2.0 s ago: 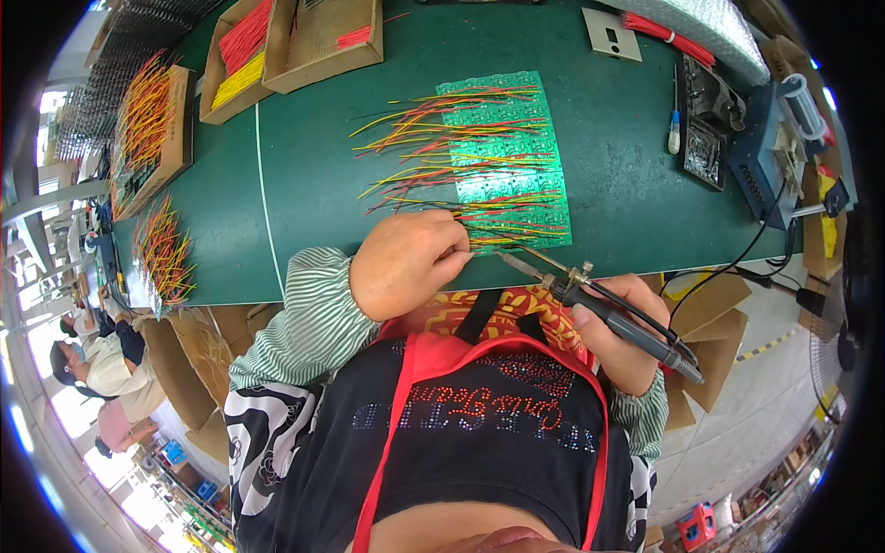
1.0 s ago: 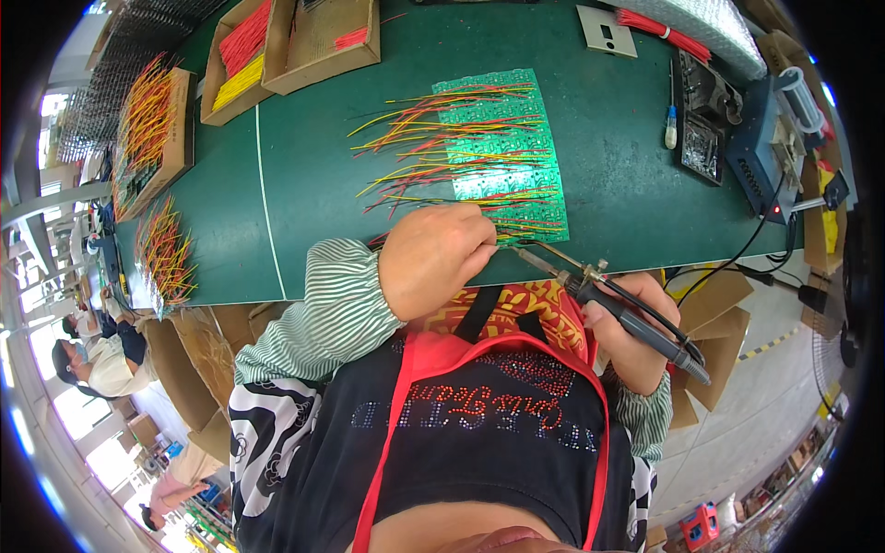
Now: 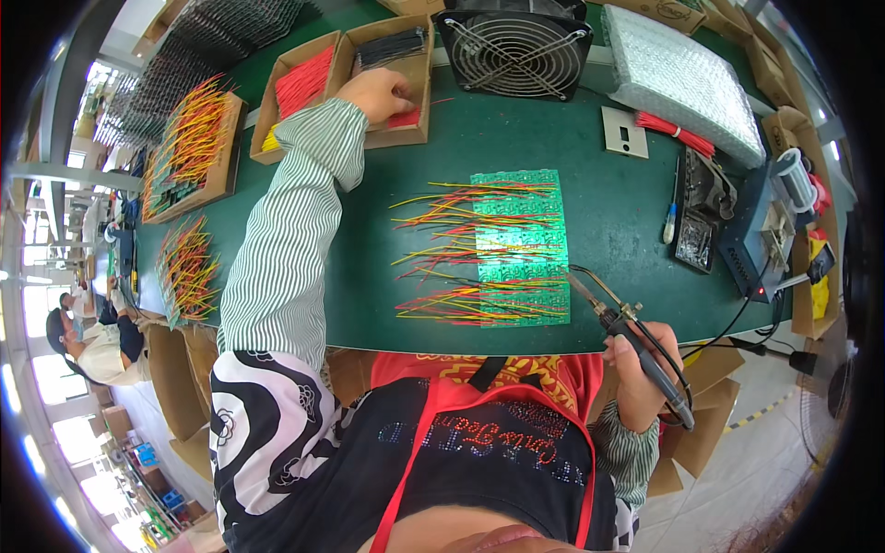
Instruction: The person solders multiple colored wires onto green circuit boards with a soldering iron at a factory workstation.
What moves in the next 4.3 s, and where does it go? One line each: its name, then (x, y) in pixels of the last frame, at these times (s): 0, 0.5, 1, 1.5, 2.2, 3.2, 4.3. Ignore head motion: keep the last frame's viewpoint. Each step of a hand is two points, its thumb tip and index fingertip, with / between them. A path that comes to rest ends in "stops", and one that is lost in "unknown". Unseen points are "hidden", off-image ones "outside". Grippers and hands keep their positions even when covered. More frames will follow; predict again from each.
soldering iron with solder feed tube: (633, 346) (633, 329) (629, 338) (635, 366) (617, 391) (627, 391) (629, 388)
short red wire: hidden (410, 106) (398, 96) (449, 170) (531, 319) (526, 306) (557, 317)
left hand: (405, 102)/(398, 94) (407, 110)/(402, 104) (401, 102)/(393, 101) (437, 177)/(437, 170) (520, 323)/(516, 314) (515, 310)/(514, 301) (547, 321)/(542, 314)
right hand: (616, 343)/(631, 329) (615, 326)/(629, 313) (618, 335)/(630, 321) (616, 365)/(631, 351) (596, 389)/(611, 377) (607, 390)/(621, 378) (611, 385)/(624, 374)

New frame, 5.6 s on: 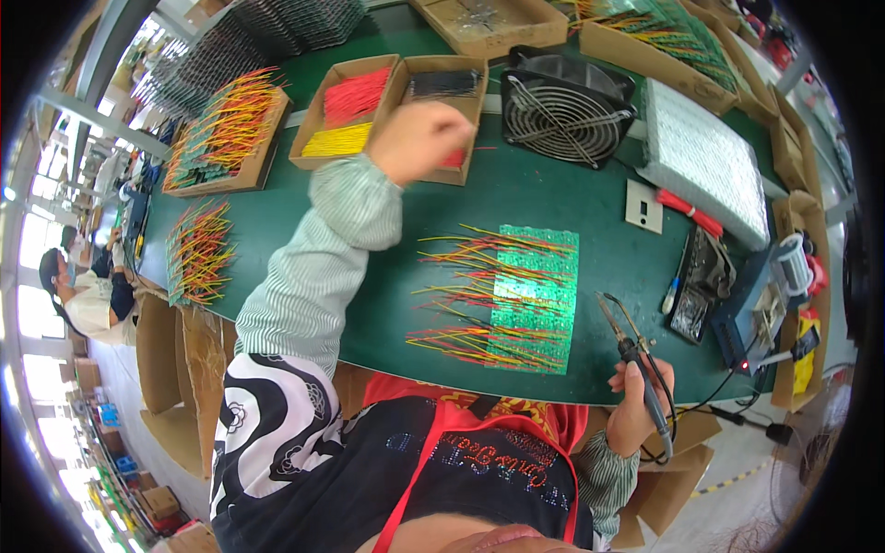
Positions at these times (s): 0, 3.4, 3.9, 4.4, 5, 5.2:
soldering iron with solder feed tube: (639, 371) hidden hidden (647, 312) (639, 313) (639, 314)
green circuit board panel with wires: (532, 299) (180, 257) stops
left hand: (471, 139)/(467, 138) (173, 296)/(180, 307) (177, 194)/(187, 194) (199, 149)/(201, 164) (192, 138)/(196, 155) (191, 129)/(195, 147)

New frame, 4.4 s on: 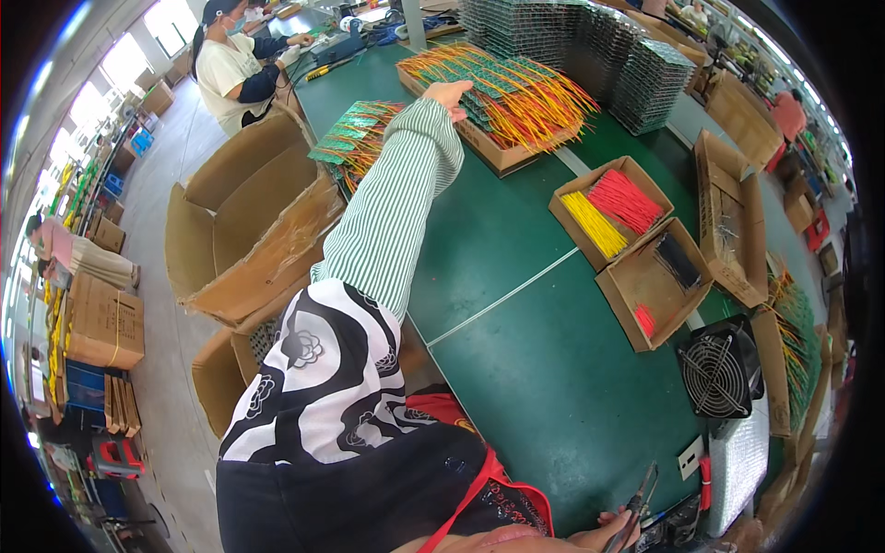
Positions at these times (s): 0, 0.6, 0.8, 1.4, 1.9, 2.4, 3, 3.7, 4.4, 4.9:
stack of green circuit board panels with red and yellow wires: (514, 88) (500, 87) (504, 86) (507, 87) (482, 36) (616, 330) (582, 474) stops
left hand: (464, 83)/(443, 90) (465, 66)/(445, 78) (472, 58)/(450, 71) (480, 64)/(440, 80) (438, 34)/(443, 39) (609, 295)/(647, 249) (617, 459)/(644, 461) (631, 435)/(648, 426) (644, 413)/(658, 403) (655, 259)/(660, 253)
right hand: (626, 512)/(629, 513) (622, 509)/(625, 509) (624, 511)/(627, 510) (621, 512)/(628, 512) (618, 510)/(623, 512) (626, 513)/(630, 512) (623, 518)/(632, 520) (620, 503)/(632, 502) stops

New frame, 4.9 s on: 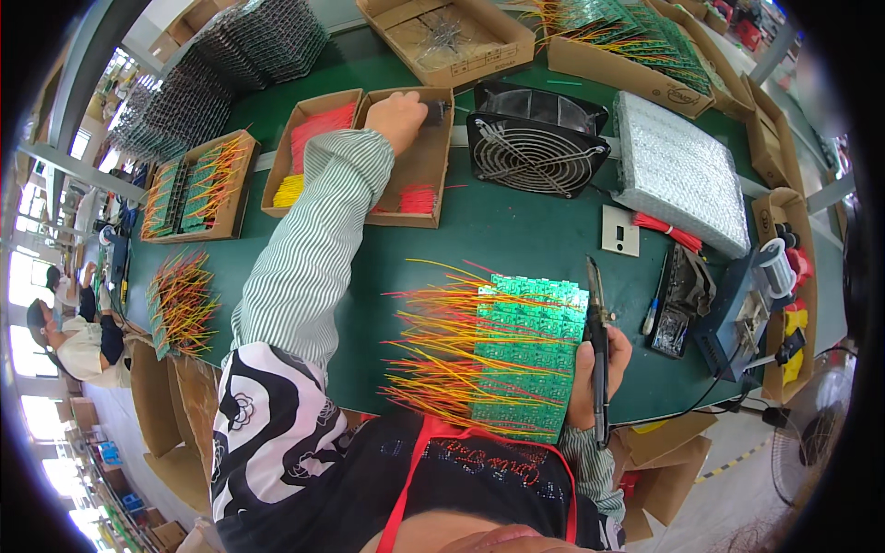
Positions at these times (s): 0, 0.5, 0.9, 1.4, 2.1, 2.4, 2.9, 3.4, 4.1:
soldering iron with solder feed tube: (599, 346) (598, 339) (603, 345) (618, 358) (646, 384) (623, 383) (605, 362) (603, 358) (629, 370)
bunch of short black wires: (429, 112) (429, 112) (424, 112) (423, 116) (461, 214) (476, 286) (481, 276) (481, 278) (435, 215)
left hand: (415, 127)/(414, 118) (414, 131)/(415, 132) (410, 124)/(410, 124) (399, 128)/(400, 126) (456, 221)/(455, 212) (485, 298)/(478, 281) (491, 293)/(479, 281) (491, 295)/(482, 282) (459, 240)/(454, 227)
right hand: (586, 348)/(608, 328) (583, 342)/(606, 319) (587, 342)/(609, 322) (606, 359)/(625, 338) (629, 386)/(651, 368) (604, 387)/(618, 368) (577, 357)/(589, 343) (575, 354)/(586, 340) (605, 364)/(615, 351)

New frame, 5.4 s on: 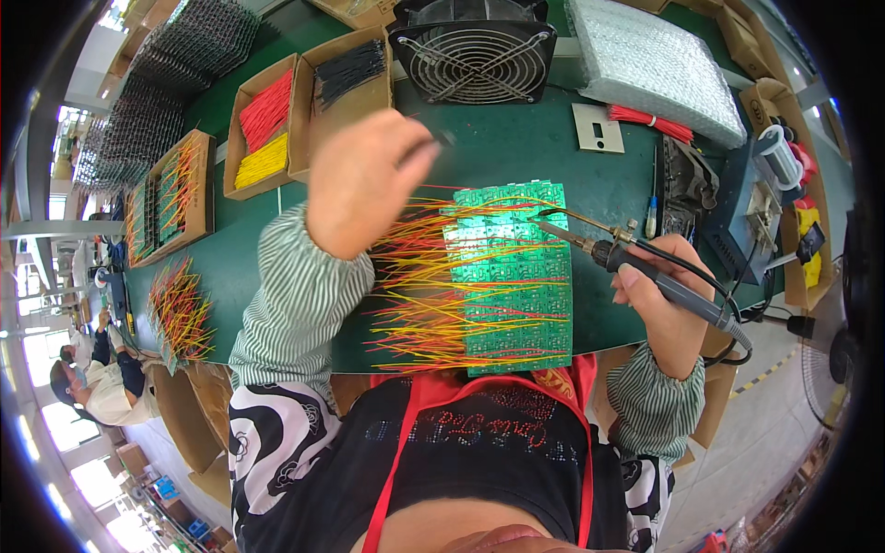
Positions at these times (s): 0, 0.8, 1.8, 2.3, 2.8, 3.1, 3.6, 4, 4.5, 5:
soldering iron with solder feed tube: (647, 276) (645, 267) (668, 276) (670, 272) (677, 298) (649, 317) (617, 320) (600, 307) (613, 307) (632, 314)
bunch of short black wires: (422, 148) (505, 203) (533, 200) (518, 189) (502, 177) (458, 254) (441, 240) (447, 240) (448, 243) (460, 237)
left hand: (439, 166)/(431, 156) (509, 215)/(497, 201) (539, 213)/(528, 196) unknown
right hand: (621, 271)/(631, 254) (618, 263)/(628, 248) (646, 268)/(653, 253) (650, 268)/(656, 253) (653, 292)/(662, 277) (624, 318)/(635, 300) (590, 320)/(600, 302) (570, 308)/(580, 290) (586, 311)/(597, 292) (603, 314)/(614, 298)

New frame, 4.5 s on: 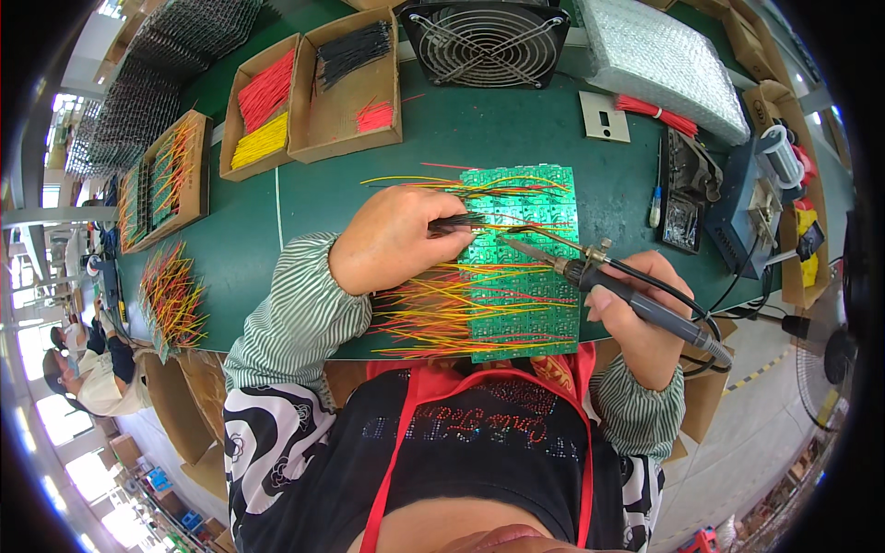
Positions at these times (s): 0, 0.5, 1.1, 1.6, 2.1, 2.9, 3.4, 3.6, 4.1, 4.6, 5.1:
soldering iron with solder feed tube: (621, 293) (638, 301) (630, 292) (644, 299) (654, 301) (663, 303) (674, 309) (673, 304) (668, 299) (677, 320) (658, 341)
bunch of short black wires: (454, 224) (468, 217) (487, 223) (484, 222) (522, 226) (521, 223) (548, 225) (549, 219) (551, 220) (496, 204) (525, 243)
left hand: (468, 238)/(453, 227) (470, 223)/(463, 208) (494, 238)/(486, 221) (489, 232)/(481, 214) (521, 238)/(511, 223) (518, 236)/(507, 222) (544, 235)/(536, 221) (551, 235)/(540, 218) (552, 231)/(539, 220) (494, 214)/(487, 197) (535, 270)/(531, 253)
right hand: (594, 296)/(604, 278) (610, 300)/(621, 285) (603, 290)/(613, 276) (621, 300)/(632, 282) (631, 295)/(641, 280) (641, 297)/(650, 283) (654, 302)/(662, 289) (652, 299)/(660, 286) (647, 294)/(657, 280) (659, 315)/(667, 302) (637, 340)/(648, 323)

